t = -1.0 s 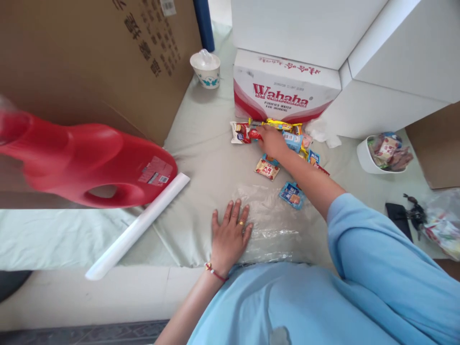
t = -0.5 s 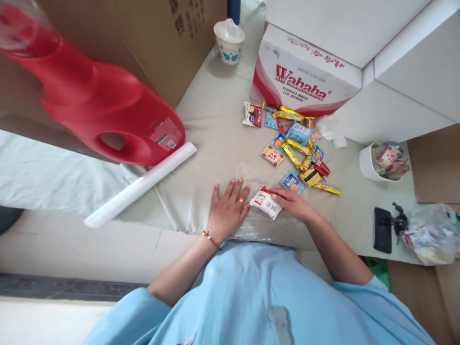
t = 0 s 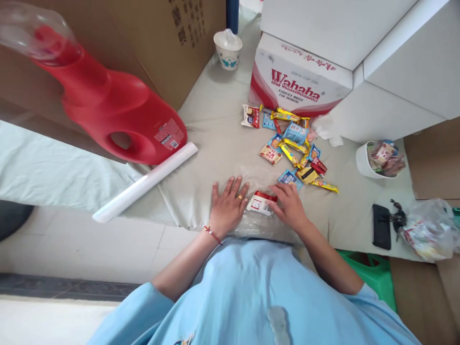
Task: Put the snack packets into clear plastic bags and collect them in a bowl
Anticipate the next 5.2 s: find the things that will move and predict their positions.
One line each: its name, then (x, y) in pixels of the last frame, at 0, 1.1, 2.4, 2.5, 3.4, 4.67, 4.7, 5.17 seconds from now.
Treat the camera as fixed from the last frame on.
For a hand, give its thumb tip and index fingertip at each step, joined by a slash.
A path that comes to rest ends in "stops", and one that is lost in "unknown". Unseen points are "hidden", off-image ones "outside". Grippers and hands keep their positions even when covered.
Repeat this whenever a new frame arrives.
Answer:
clear plastic wrap: (260, 213) (262, 206) (261, 189) (261, 188) (254, 193) (245, 198) (245, 198) (249, 202)
left hand: (245, 199)/(248, 185) (229, 221)/(232, 221) (257, 203)/(262, 193) (257, 203)/(262, 194) (246, 167)/(244, 172) (228, 162)/(230, 174) (228, 160)/(231, 173) (241, 204)/(238, 198)
right hand: (265, 202)/(265, 188) (295, 233)/(290, 235) (268, 181)/(269, 170) (269, 181)/(267, 177) (265, 208)/(254, 203) (267, 213)/(252, 208) stops

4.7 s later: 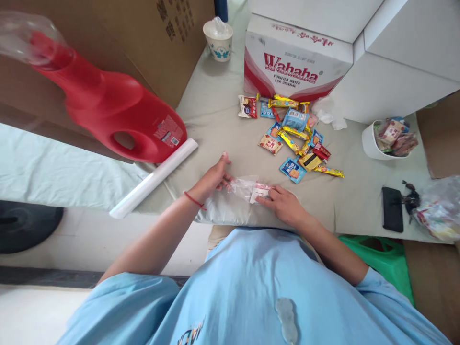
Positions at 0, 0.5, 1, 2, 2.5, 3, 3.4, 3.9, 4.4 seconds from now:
red and white snack packet: (260, 193) (260, 191) (271, 190) (268, 189) (261, 184) (267, 178) (297, 183) (355, 156) (415, 127)
clear plastic wrap: (248, 189) (253, 192) (272, 191) (282, 197) (261, 184) (267, 178) (296, 184) (355, 156) (415, 127)
left hand: (228, 152)/(232, 165) (245, 194)/(241, 189) (271, 202)/(279, 199) (268, 206)/(275, 198) (262, 208)/(267, 204) (247, 196)/(248, 192) (301, 190)/(297, 186) (258, 189)/(254, 189) (255, 186)/(255, 187)
right hand: (270, 202)/(255, 198) (269, 201)/(256, 199) (280, 212)/(270, 208) (303, 210)/(300, 214) (259, 189)/(260, 190) (271, 186)/(263, 180) (307, 185)/(302, 176) unknown

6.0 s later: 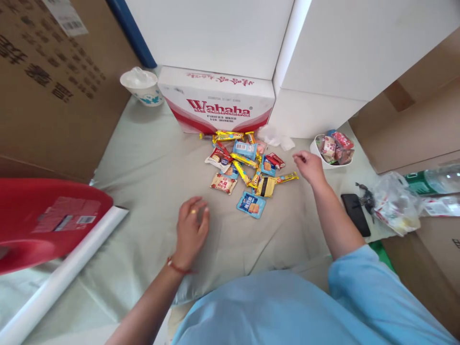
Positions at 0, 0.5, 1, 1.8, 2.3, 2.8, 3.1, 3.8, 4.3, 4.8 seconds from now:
clear plastic wrap: (287, 144) (288, 163) (247, 244) (227, 240) (230, 247) (234, 237) (236, 230) (238, 221) (235, 232) (243, 226)
white bowl of wrapped snacks: (331, 151) (331, 151) (331, 151) (342, 154) (344, 151) (345, 148) (336, 161) stops
left hand: (207, 208)/(208, 202) (209, 245)/(213, 240) (245, 235)/(244, 237) (222, 242)/(221, 241) (223, 237)/(221, 242) unknown
right hand: (293, 159)/(290, 158) (290, 161)/(288, 168) (307, 181)/(304, 175) (341, 168)/(339, 169) unknown

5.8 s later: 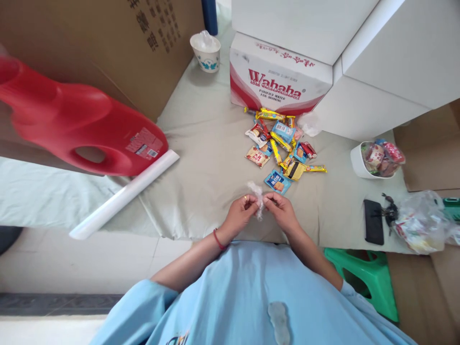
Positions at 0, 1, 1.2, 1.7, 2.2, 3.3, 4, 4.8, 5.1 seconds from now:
clear plastic wrap: (257, 197) (256, 207) (258, 208) (252, 208) (249, 204) (252, 198) (241, 205) (245, 212) (246, 207)
left hand: (263, 202)/(258, 208) (252, 201)/(246, 204) (252, 199)/(247, 206) (236, 189)/(240, 201) (235, 192)/(240, 202) (213, 183)/(220, 194) (215, 190)/(223, 191) (211, 177)/(223, 184) (211, 178)/(226, 190)
right hand: (262, 199)/(262, 203) (270, 201)/(270, 207) (272, 196)/(271, 197) (271, 199)/(271, 202) (256, 199)/(258, 198) (294, 198)/(294, 199) (259, 201)/(263, 191) (267, 212)/(267, 194) (273, 199)/(271, 201)

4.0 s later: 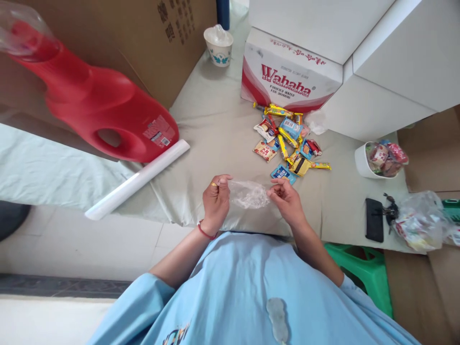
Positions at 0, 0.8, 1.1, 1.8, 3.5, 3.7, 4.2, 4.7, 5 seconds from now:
clear plastic wrap: (249, 195) (253, 201) (254, 197) (263, 196) (267, 194) (271, 191) (358, 185) (278, 195) (263, 191)
left hand: (226, 178)/(233, 180) (222, 166)/(233, 174) (222, 167)/(234, 180) (240, 177)/(235, 183) (246, 197)/(240, 194) (246, 186)/(241, 187) (249, 181)/(243, 185) (256, 190)/(257, 194) (248, 188)/(250, 185)
right hand: (266, 192)/(270, 183) (274, 202)/(274, 186) (280, 190)/(277, 192) (286, 200)/(282, 192) (305, 182)/(304, 186) (311, 182)/(310, 187) (353, 182)/(347, 185) (238, 206)/(233, 202) (241, 240)/(232, 235)

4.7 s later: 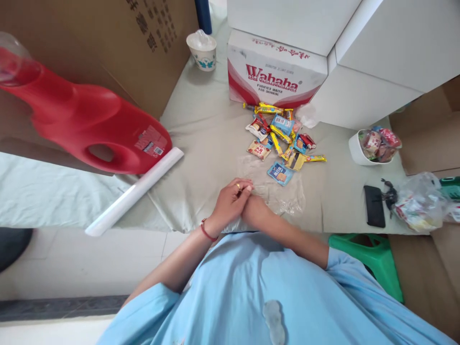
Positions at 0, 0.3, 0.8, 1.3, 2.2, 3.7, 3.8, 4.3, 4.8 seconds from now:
clear plastic wrap: (277, 192) (261, 189) (252, 193) (254, 193) (268, 204) (263, 195) (263, 195) (254, 190) (260, 199)
left hand: (253, 189)/(254, 193) (246, 188)/(248, 185) (221, 205)/(241, 189) (218, 188)/(219, 189) (250, 222)/(248, 207) (242, 180)/(247, 184) (241, 178)/(246, 181) (229, 208)/(228, 203) (224, 217)/(228, 208)
right hand: (238, 207)/(233, 204) (243, 240)/(234, 236) (273, 201)/(272, 185) (279, 200)/(270, 194) (251, 212)/(238, 197) (241, 207)/(236, 200) (242, 209)/(234, 201) (254, 218)/(248, 210) (274, 140)/(269, 137)

